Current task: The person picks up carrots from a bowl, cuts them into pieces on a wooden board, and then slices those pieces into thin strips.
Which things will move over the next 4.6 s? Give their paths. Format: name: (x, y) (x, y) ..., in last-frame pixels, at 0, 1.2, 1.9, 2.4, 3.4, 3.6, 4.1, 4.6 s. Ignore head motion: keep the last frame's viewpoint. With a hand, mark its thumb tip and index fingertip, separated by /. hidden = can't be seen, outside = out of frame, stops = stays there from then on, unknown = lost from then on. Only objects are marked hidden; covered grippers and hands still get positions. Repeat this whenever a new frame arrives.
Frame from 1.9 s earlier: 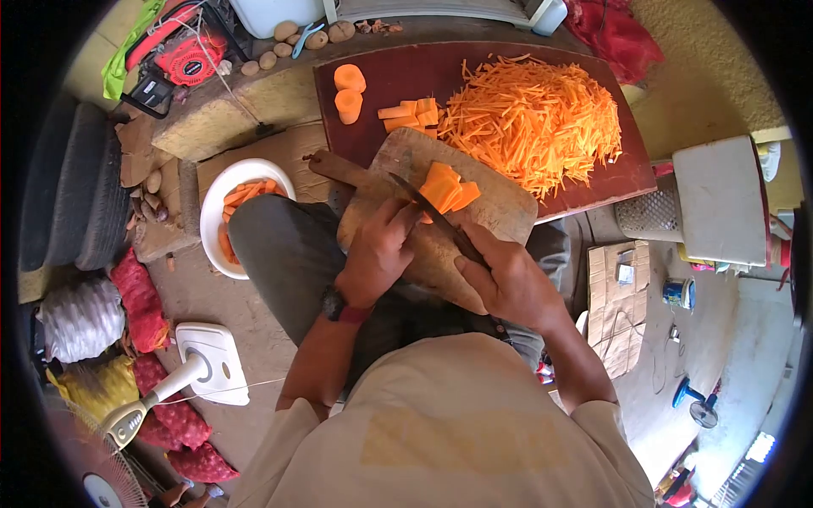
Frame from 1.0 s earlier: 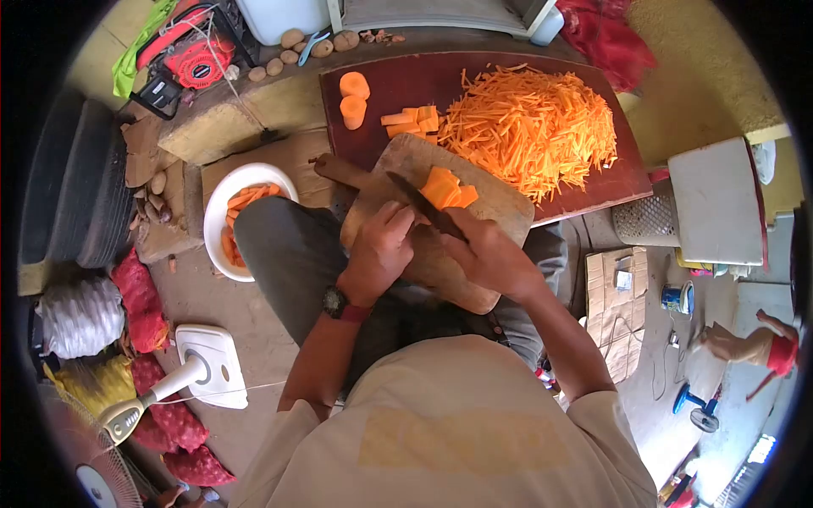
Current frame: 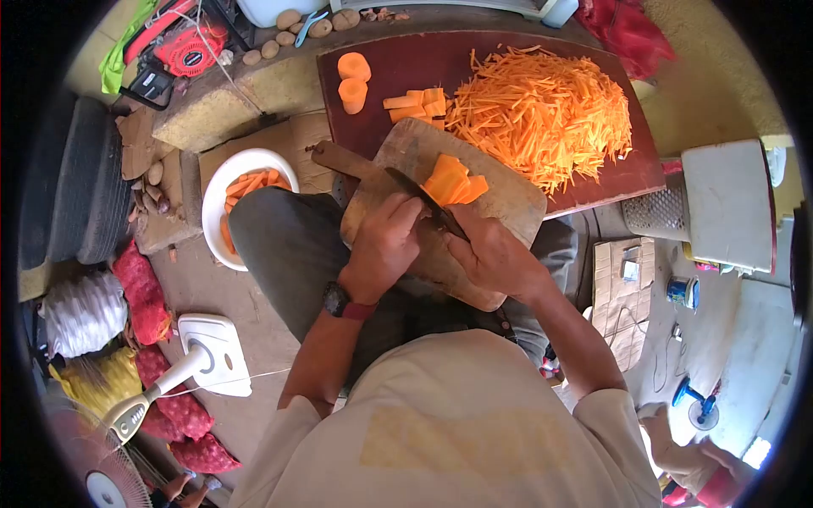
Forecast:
cleaver with wooden handle: (427, 201) (496, 204) (524, 214) (457, 245) (457, 223) (457, 232) (461, 242) (456, 238)
pile of thin carrot slices: (455, 182) (451, 174) (439, 164) stops
small carrot end piece: (426, 212) hidden (478, 200) (396, 198) (415, 205) stops
left hand: (406, 222)/(423, 206) (439, 201)/(443, 165) (467, 208)/(473, 199) (394, 211)/(392, 196) (413, 214)/(414, 182) (409, 220)/(406, 195) (407, 220)/(409, 202) (407, 218)/(409, 203)
right hand: (450, 242)/(447, 215) (506, 239)/(501, 215) (534, 251)/(531, 223) (477, 292)/(468, 255) (481, 264)/(473, 230) (476, 278)/(469, 238) (480, 294)/(478, 251) (479, 289)/(475, 247)

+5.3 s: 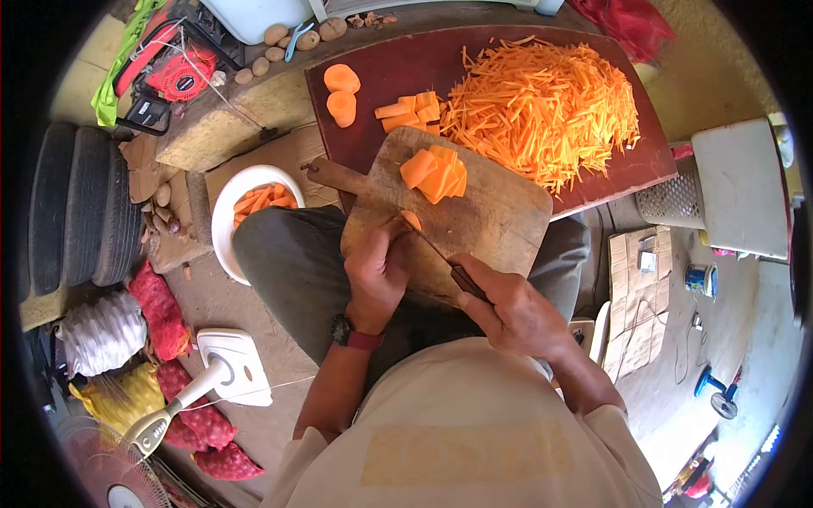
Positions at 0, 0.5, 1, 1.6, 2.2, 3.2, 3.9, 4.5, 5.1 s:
cleaver with wooden handle: (440, 255) (433, 239) (489, 243) (510, 238) (510, 243) (477, 262) (475, 273) (457, 257) (500, 224)
tapered carrot slice: hidden (435, 214) (435, 214) (435, 214) (442, 217) (427, 233) (428, 239) (436, 230) (443, 221)
left hand: (402, 238)/(406, 220) (409, 235)/(405, 218) (423, 231)/(415, 210) (433, 179)/(428, 155) (441, 230)/(442, 213) (424, 246)/(428, 227) (421, 249)/(428, 233) (425, 246)/(430, 230) (443, 231)/(441, 217)
right hand: (462, 302)/(457, 257) (450, 278)/(447, 244) (501, 291)/(500, 255) (519, 281)/(513, 254) (518, 282)/(514, 255) (491, 307)/(486, 275) (498, 319)/(491, 292) (473, 299)/(472, 271) (515, 270)/(513, 235)

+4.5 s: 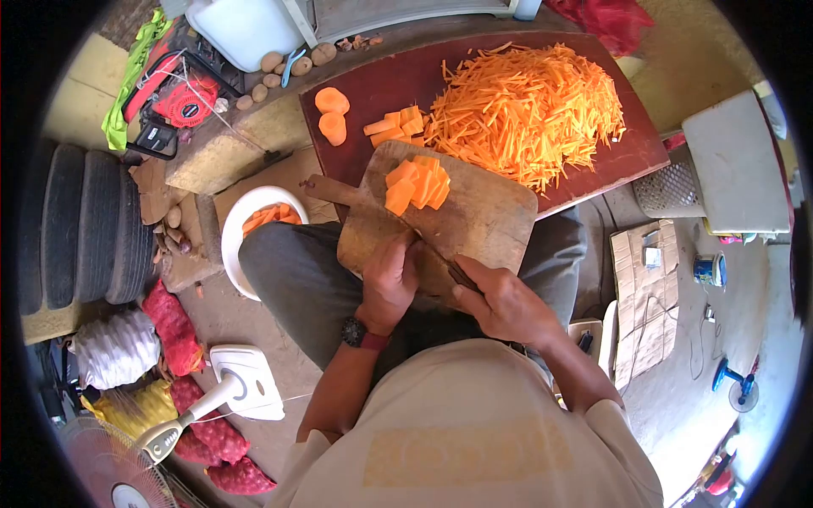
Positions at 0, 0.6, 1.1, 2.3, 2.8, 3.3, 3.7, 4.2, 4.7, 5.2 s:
cleaver with wooden handle: (438, 254) (475, 220) (495, 217) (484, 210) stops
left hand: (412, 249)/(415, 233) (428, 233)/(425, 220) (429, 219)/(433, 199) (397, 198)/(399, 185) (384, 195)/(384, 184) (388, 192)/(387, 179) (384, 195)/(380, 180) (540, 306)/(549, 265) (569, 354)/(599, 295) (437, 218)/(425, 181)
right hand: (457, 294)/(455, 268) (497, 265)/(493, 232) (507, 265)/(513, 229) (615, 141)/(617, 134) (613, 166)/(612, 174) (472, 396)/(461, 383) outside/(396, 500) (519, 253)/(476, 249) (613, 229)/(584, 198) (559, 272)/(502, 265)

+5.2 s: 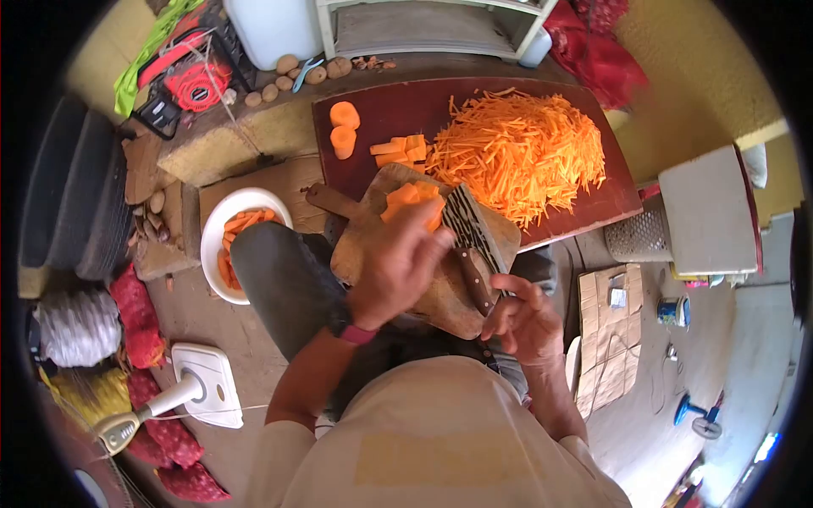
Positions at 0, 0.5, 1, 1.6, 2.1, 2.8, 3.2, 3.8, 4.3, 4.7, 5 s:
cleaver with wooden handle: (471, 237) (471, 237) (469, 229) (472, 251) (455, 247) (459, 169) (457, 247) (454, 249) (452, 251) (470, 246) (453, 245)
pile of thin carrot slices: (414, 199) (414, 199) (414, 199) (414, 206) (419, 204) (415, 142) stops
thick round carrot chunk: (343, 141) (343, 141) (343, 141) (343, 141) (343, 141) (343, 141) (346, 138) (349, 141) (398, 214) (405, 219) (408, 220)
left hand: (445, 237)/(438, 203) (411, 223)/(406, 211) (407, 234)/(400, 217) (413, 236)/(406, 195) (404, 224)/(406, 193) (398, 164)/(405, 144) (351, 150)/(340, 117) (352, 152)/(346, 126) (407, 225)/(402, 194) (408, 233)/(403, 205) (409, 234)/(405, 206)
right hand: (544, 293)/(493, 286) outside (464, 282)/(463, 246) (494, 291)/(494, 253) (497, 267)/(496, 254) (484, 188)/(490, 178) (472, 284)/(472, 259) (458, 289)/(464, 266) (463, 293)/(466, 270) (486, 290)/(494, 274) (468, 285)/(472, 250)

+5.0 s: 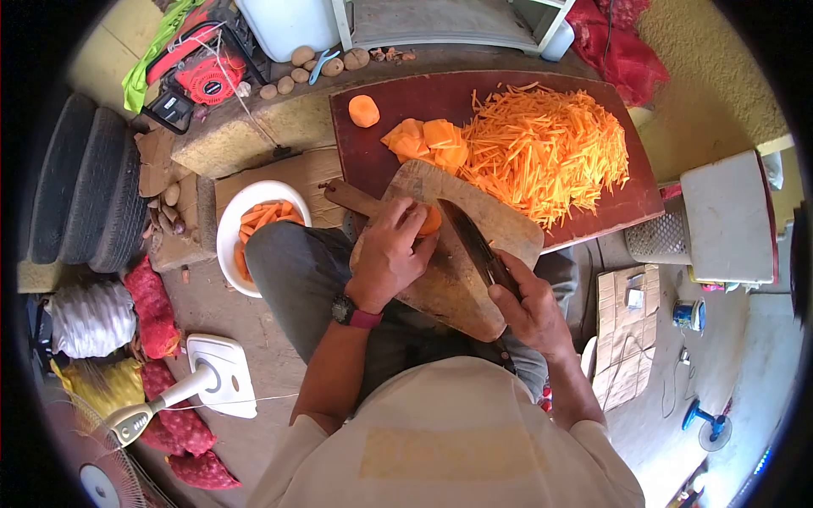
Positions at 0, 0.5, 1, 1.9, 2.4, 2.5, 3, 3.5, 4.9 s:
cleaver with wooden handle: (475, 246) (477, 253) (469, 244) (453, 228) (465, 241) (461, 237) (460, 242) (451, 235) (465, 238)
left hand: (432, 235)/(428, 207) (437, 240)/(435, 214) (436, 237)/(436, 214) (437, 239)/(436, 216) (434, 243)/(436, 221) (433, 241)/(436, 219) (432, 243)/(437, 221) (438, 246)/(437, 233) (437, 245)/(437, 220)
right hand: (491, 291)/(496, 254) (501, 299)/(498, 262) (494, 295)/(490, 255) (470, 261)/(468, 227) (493, 284)/(489, 252) (487, 281)/(485, 248) (482, 282)/(481, 249) (470, 265)/(465, 240) (487, 277)/(482, 251)

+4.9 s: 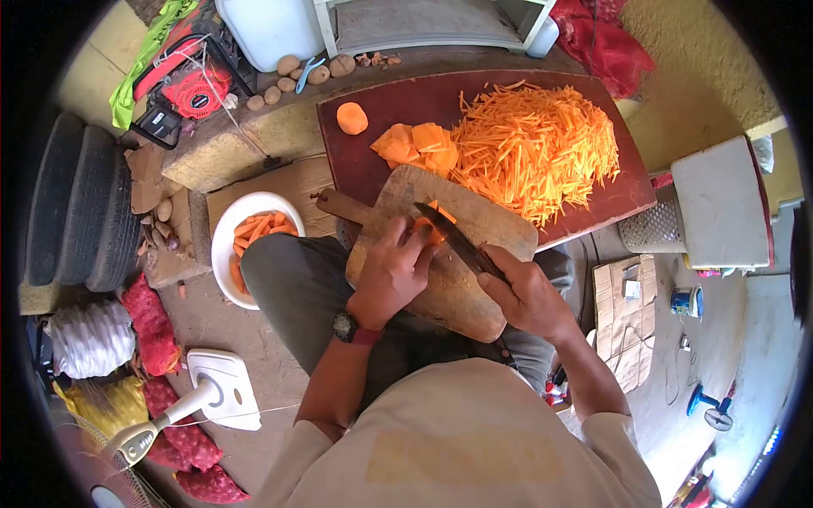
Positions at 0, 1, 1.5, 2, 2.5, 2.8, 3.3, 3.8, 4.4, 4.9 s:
thick round carrot chunk: (427, 230) (427, 238) (429, 239) (433, 245) (426, 244) (428, 242) (425, 238) stops
left hand: (432, 250)/(431, 225) (433, 252)/(431, 230) (434, 248)/(430, 239) (435, 253)/(431, 244) (434, 252)/(434, 243) (436, 253)/(435, 242) (431, 255)/(431, 244) (432, 254)/(434, 241) (434, 251)/(430, 226) (430, 250)/(429, 228)
right hand: (483, 279)/(478, 253) (464, 271)/(459, 243) (464, 273)/(465, 256) (465, 274)/(464, 254) (460, 273)/(464, 257) (462, 273)/(464, 257) (459, 274)/(459, 248) (468, 267)/(467, 246) (477, 293)/(472, 245) (488, 300)/(485, 253)

